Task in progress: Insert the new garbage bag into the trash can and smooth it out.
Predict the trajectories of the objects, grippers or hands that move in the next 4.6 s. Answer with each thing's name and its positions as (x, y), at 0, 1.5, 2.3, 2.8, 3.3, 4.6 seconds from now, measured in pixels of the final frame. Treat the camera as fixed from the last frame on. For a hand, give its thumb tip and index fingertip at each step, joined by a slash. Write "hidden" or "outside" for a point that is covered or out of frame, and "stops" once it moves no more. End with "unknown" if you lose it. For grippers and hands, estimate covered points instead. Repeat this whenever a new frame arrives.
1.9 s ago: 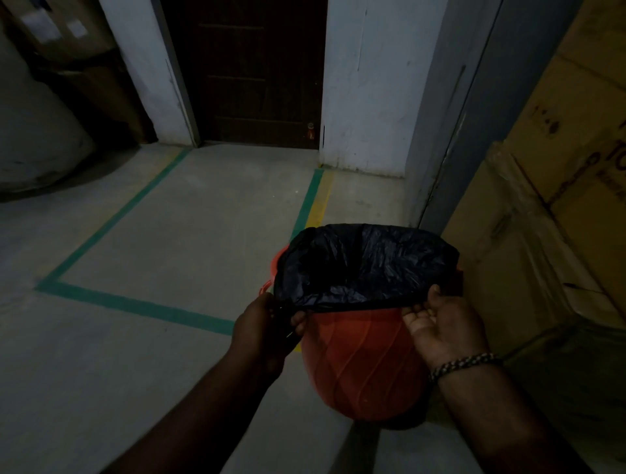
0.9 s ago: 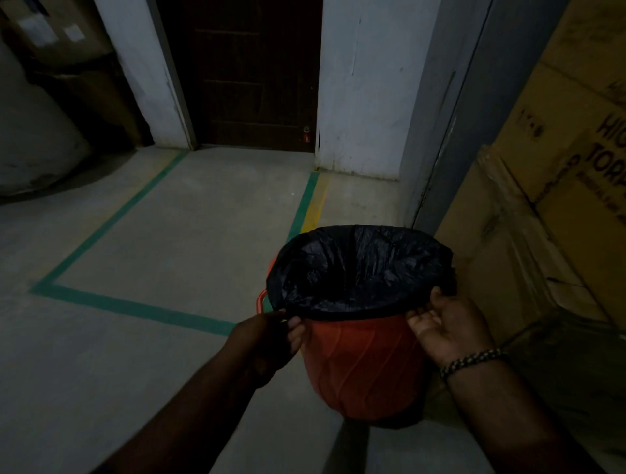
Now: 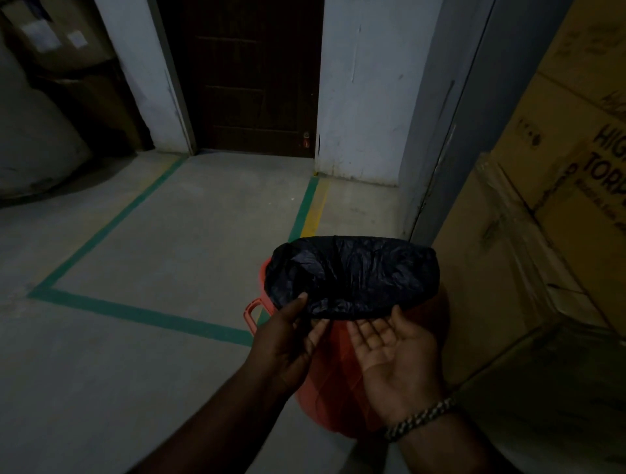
black garbage bag: (351, 277) (365, 276) (369, 275) (359, 279) (357, 282) (365, 277)
red plastic trash can: (342, 362) (363, 356) (370, 355) (369, 362) stops
left hand: (310, 297)/(313, 290) (300, 306)/(296, 311) (283, 305)/(288, 302) (275, 307)/(276, 306) (278, 291)/(287, 301) (318, 313)/(318, 302)
right hand: (388, 306)/(371, 304) (420, 293)/(417, 292) (436, 293)/(435, 289) (429, 296)/(424, 294) (430, 295)/(422, 289) (426, 298)/(431, 290)

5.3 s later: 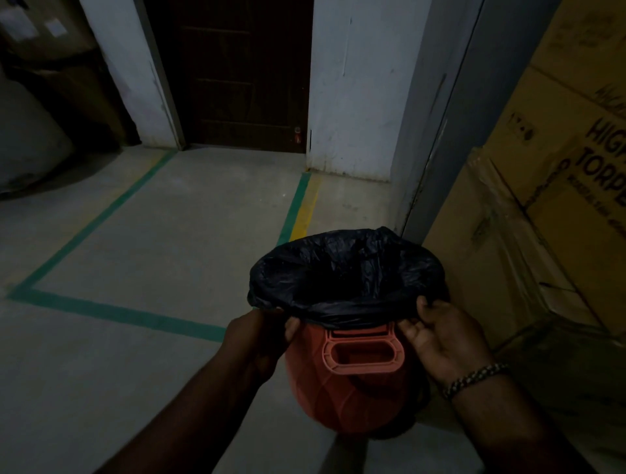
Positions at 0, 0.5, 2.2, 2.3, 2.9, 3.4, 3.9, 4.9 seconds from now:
black garbage bag: (347, 278) (347, 278) (348, 287) (348, 288) (321, 271) (328, 271) (342, 274) (339, 279)
red plastic trash can: (350, 366) (349, 367) (351, 379) (352, 379) (336, 358) (340, 360) (340, 368) (342, 367)
left hand: (271, 300)/(275, 304) (263, 294)/(264, 287) (255, 304)/(264, 305) (264, 296)/(274, 302) (267, 295)/(275, 294) (298, 303)/(301, 293) (320, 308)/(326, 299) (274, 320)/(282, 306)
right hand: (412, 299)/(407, 288) (415, 304)/(412, 289) (429, 303)/(418, 291) (429, 301)/(417, 290) (419, 303)/(420, 293) (391, 300)/(382, 296) (368, 313)/(359, 306) (387, 317)/(388, 302)

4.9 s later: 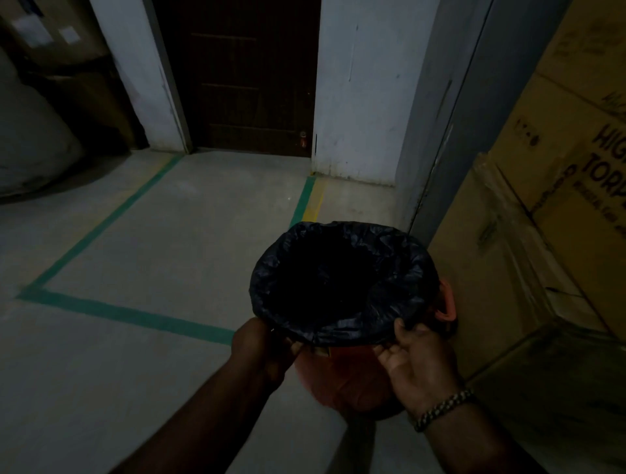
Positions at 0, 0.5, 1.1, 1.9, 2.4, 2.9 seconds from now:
black garbage bag: (344, 282) (345, 290) (340, 286) (361, 288) (359, 288) (359, 294)
red plastic trash can: (347, 369) (350, 380) (346, 374) (352, 381) (343, 374) (350, 379)
left hand: (280, 322)/(288, 309) (284, 309)/(289, 307) (293, 313)/(299, 303) (340, 332)/(347, 323) (287, 319)/(298, 323) (273, 320)/(278, 324)
right hand: (392, 320)/(394, 306) (400, 321)/(397, 305) (409, 320)/(403, 313) (382, 330)/(382, 325) (383, 337)/(392, 323) (397, 343)/(400, 326)

